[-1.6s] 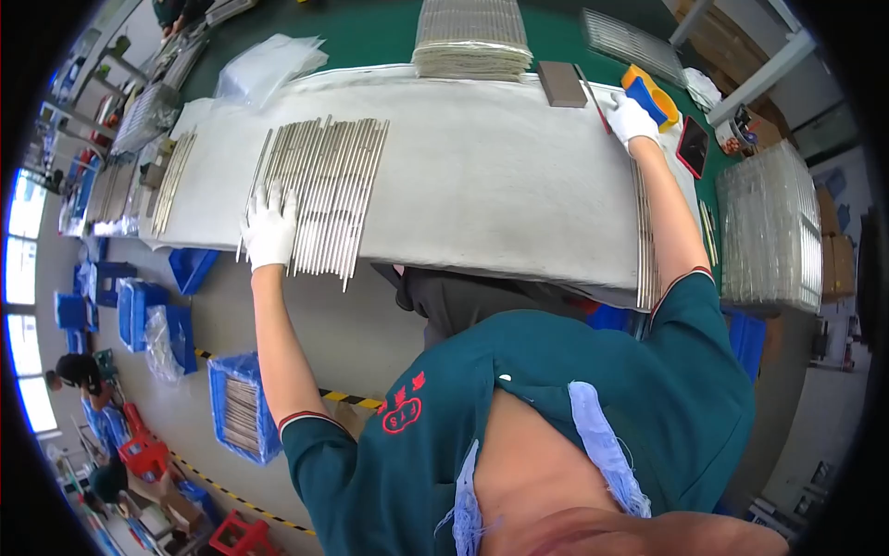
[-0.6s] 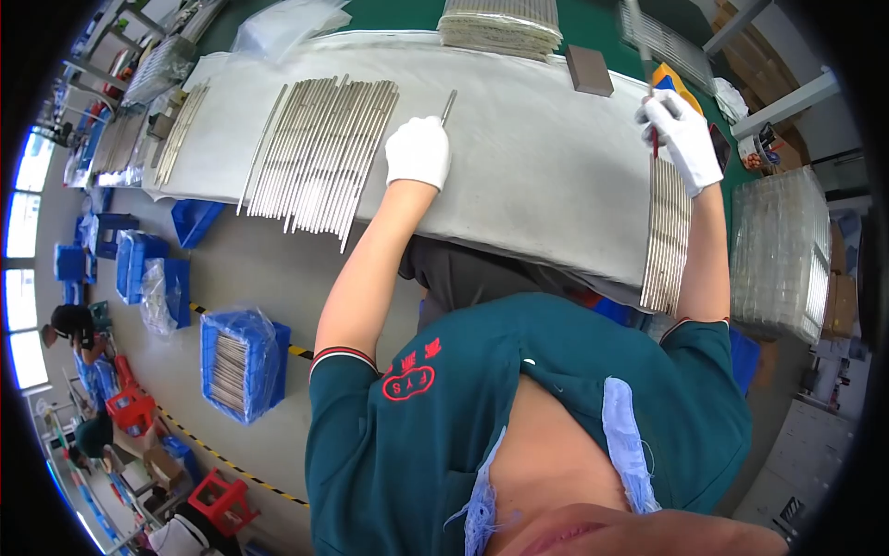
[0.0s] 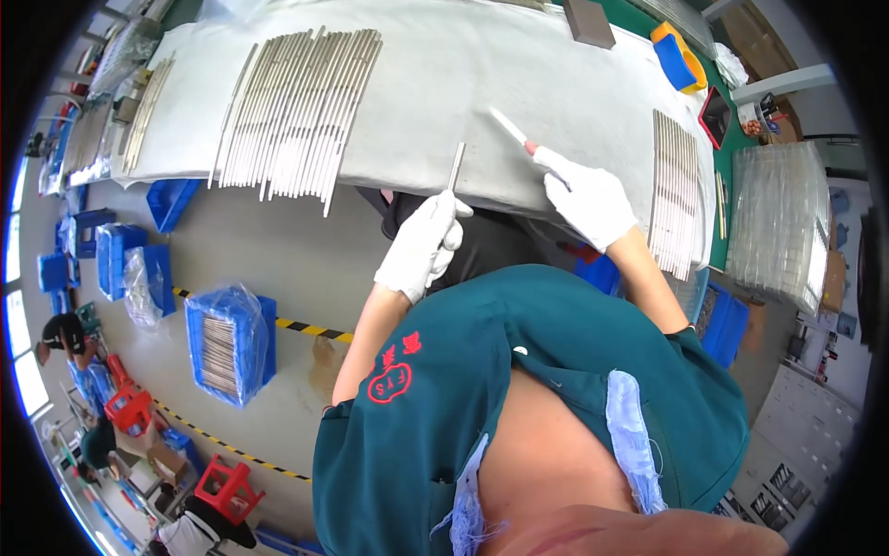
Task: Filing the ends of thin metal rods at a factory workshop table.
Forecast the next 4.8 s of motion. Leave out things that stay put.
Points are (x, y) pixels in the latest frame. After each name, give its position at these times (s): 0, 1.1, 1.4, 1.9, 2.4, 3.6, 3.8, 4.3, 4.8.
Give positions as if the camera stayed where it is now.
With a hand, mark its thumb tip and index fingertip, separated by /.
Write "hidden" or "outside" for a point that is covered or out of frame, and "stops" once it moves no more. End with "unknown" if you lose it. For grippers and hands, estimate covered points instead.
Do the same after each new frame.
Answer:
flat hand file with red handle: (525, 142) (510, 186) (512, 190) (490, 161) (522, 184) (490, 177) (512, 193) (502, 174) (491, 178)
thin metal rod: (446, 202) (446, 217) (449, 219) (452, 211) stops
right hand: (555, 178)/(533, 149) (545, 211)/(517, 186) (543, 211)/(516, 188) (530, 194)/(508, 171) (556, 209)/(531, 181) (537, 210)/(510, 186) (545, 217)/(518, 195) (535, 198)/(511, 179) (532, 207)/(504, 184)

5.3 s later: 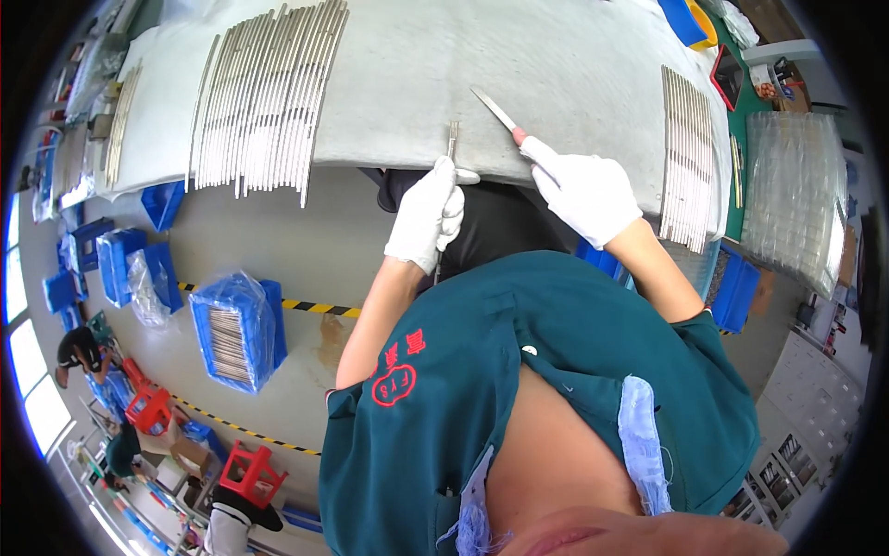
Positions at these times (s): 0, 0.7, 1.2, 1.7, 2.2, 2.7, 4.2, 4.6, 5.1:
flat hand file with red handle: (513, 128) (484, 150) (470, 120) (484, 143) (494, 110) (783, 154) (531, 108) (531, 129) (520, 146)
thin metal rod: (447, 181) (450, 179) (451, 179) (449, 180) (460, 176) (692, 110) (663, 126) stops
thin metal rod: (321, 106) (321, 106) (321, 106) (321, 106) (321, 106) (321, 106) (445, 189) (437, 189) (437, 194)
left hand: (444, 162)/(470, 185) (451, 163)/(464, 180) (452, 163)/(466, 181) (449, 163)/(465, 184) (460, 174)/(482, 193) (374, 119)/(348, 97) (450, 177)/(466, 195) (427, 160)/(469, 179) (436, 166)/(461, 179)
right hand: (544, 168)/(525, 132) (514, 188)/(486, 151) (507, 163)/(478, 127) (513, 181)/(484, 145) (509, 168)/(491, 135) (749, 167)/(737, 151) (564, 156)/(544, 114) (558, 173)/(536, 136) (555, 182)/(530, 146)

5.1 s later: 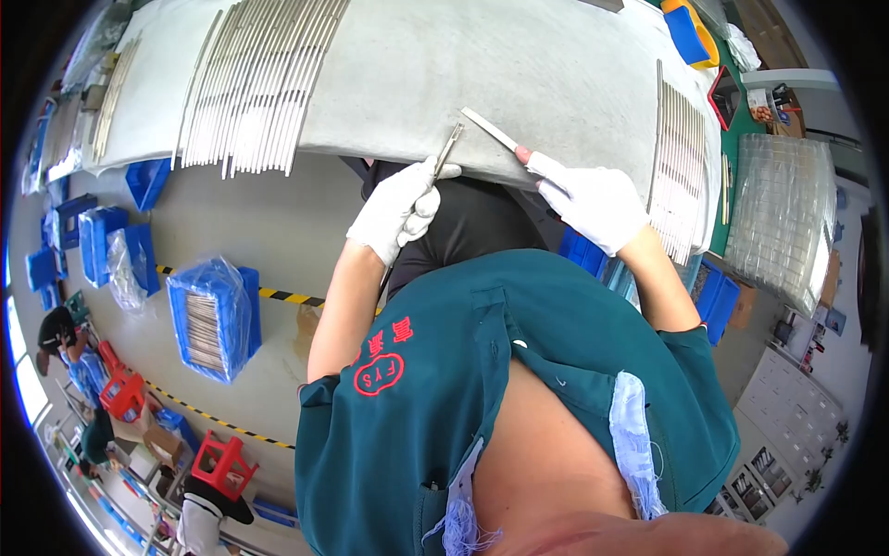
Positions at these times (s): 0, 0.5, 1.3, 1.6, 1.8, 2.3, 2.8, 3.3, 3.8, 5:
flat hand file with red handle: (515, 147) (495, 159) (490, 125) (498, 166) (483, 157) (492, 158) (483, 115) (483, 143) (468, 130) (468, 132)
thin metal rod: (426, 189) (428, 178) (433, 176) (430, 178) (429, 179) (429, 179) (435, 178) (447, 172) stops
right hand: (546, 185)/(525, 148) (534, 189)/(499, 161) (528, 168)/(503, 138) (534, 196)/(502, 166) (535, 196)/(498, 170) (529, 187)/(495, 159) (520, 157)/(495, 127) (509, 194)/(488, 151) (504, 180)/(472, 137) (497, 180)/(473, 135)

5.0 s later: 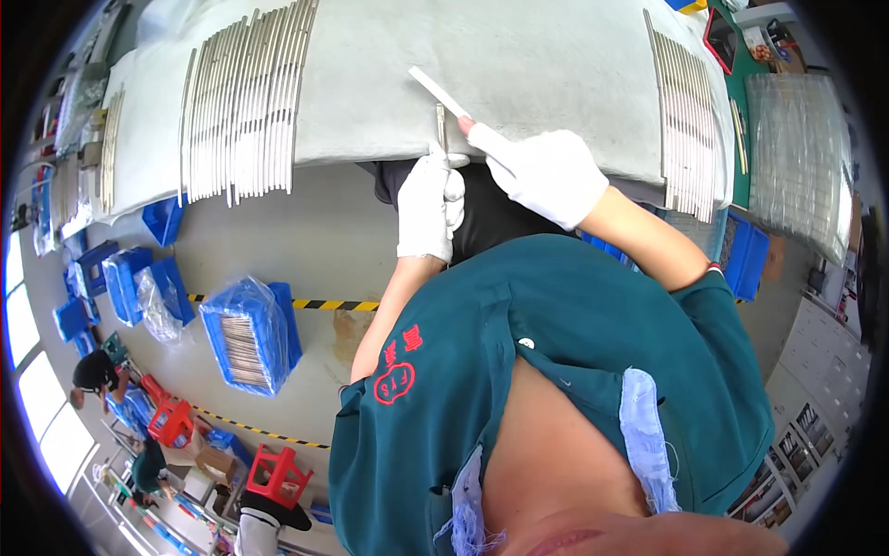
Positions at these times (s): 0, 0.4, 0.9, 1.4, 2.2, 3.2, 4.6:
flat hand file with red handle: (461, 117) (460, 85) (747, 72) (650, 109) (569, 72) hidden (537, 139)
thin metal rod: (442, 161) (441, 161) (645, 83) (645, 94) (658, 97) stops
thin metal rod: hidden hidden hidden (318, 84) (420, 99) (448, 171) (445, 174)
left hand: (433, 149)/(453, 169) (432, 151)/(459, 164) (405, 125)/(389, 100) (355, 93)/(327, 84) (420, 118)/(421, 103) (454, 163)/(453, 169) (457, 177)/(457, 161)
right hand: (501, 161)/(467, 119) (495, 137)/(469, 100) (737, 105)/(711, 89) (640, 169)/(653, 117) (601, 120)/(581, 76) unknown

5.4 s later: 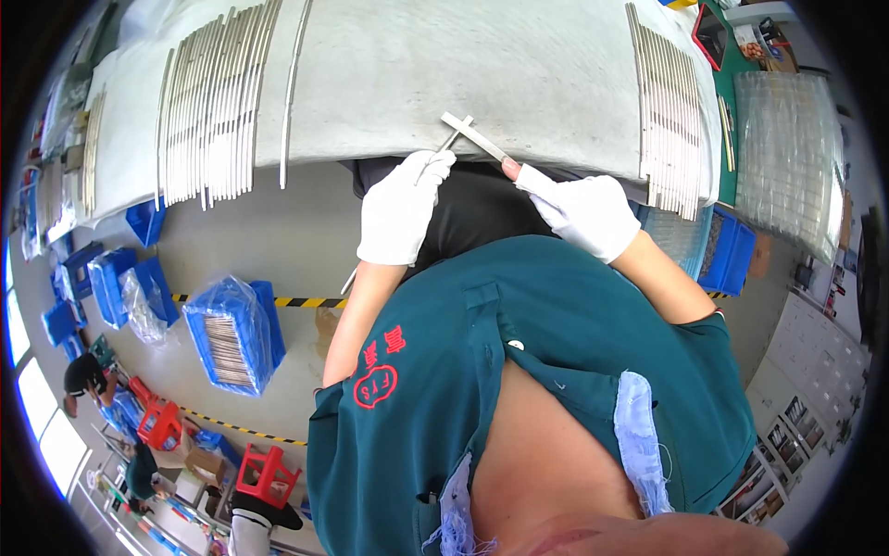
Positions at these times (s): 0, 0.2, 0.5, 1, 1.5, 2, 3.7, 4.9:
flat hand file with red handle: (501, 157) (474, 137) (483, 138) (487, 145) (506, 128) (474, 117) (693, 83) (508, 105)
thin metal rod: (422, 172) (423, 169) (422, 171) (427, 170) (439, 167) (451, 161) (644, 65) (635, 91)
thin metal rod: (289, 86) (289, 86) (289, 86) (289, 86) (289, 86) (289, 86) (287, 72) (414, 171)
left hand: (440, 169)/(443, 162) (441, 165)/(442, 156) (439, 163)/(443, 155) (441, 165)/(449, 159) (450, 157)/(464, 164) (455, 156)/(467, 161) (334, 61)/(305, 53) (412, 171)/(429, 172)
right hand: (541, 192)/(509, 160) (524, 180)/(486, 148) (526, 179)/(492, 149) (528, 185)/(494, 155) (526, 184)/(506, 155) (507, 177)/(483, 125) (676, 124)/(671, 112) (539, 156)/(514, 115)

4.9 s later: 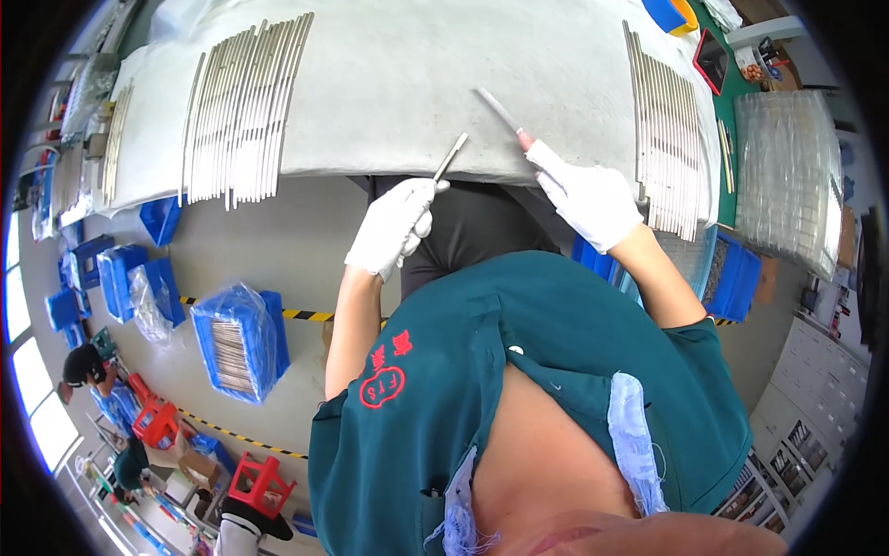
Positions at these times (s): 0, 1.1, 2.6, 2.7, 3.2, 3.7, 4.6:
flat hand file with red handle: (518, 131) (508, 178) (477, 151) (491, 163) (504, 169) (494, 145) (481, 149)
thin metal rod: (429, 189) (425, 192) (429, 190) (431, 190) (434, 192) (453, 184) (456, 185)
left hand: (428, 189)/(443, 191) (434, 201)/(433, 184) (439, 184)/(449, 183) (438, 184)/(449, 183) (441, 184)/(454, 181) (460, 179)/(473, 183) (461, 177)/(472, 180)
right hand: (545, 180)/(523, 141) (547, 206)/(510, 174) (542, 205)/(502, 170) (540, 203)/(499, 170) (545, 201)/(507, 168) (523, 196)/(499, 151) (515, 190)/(484, 149)

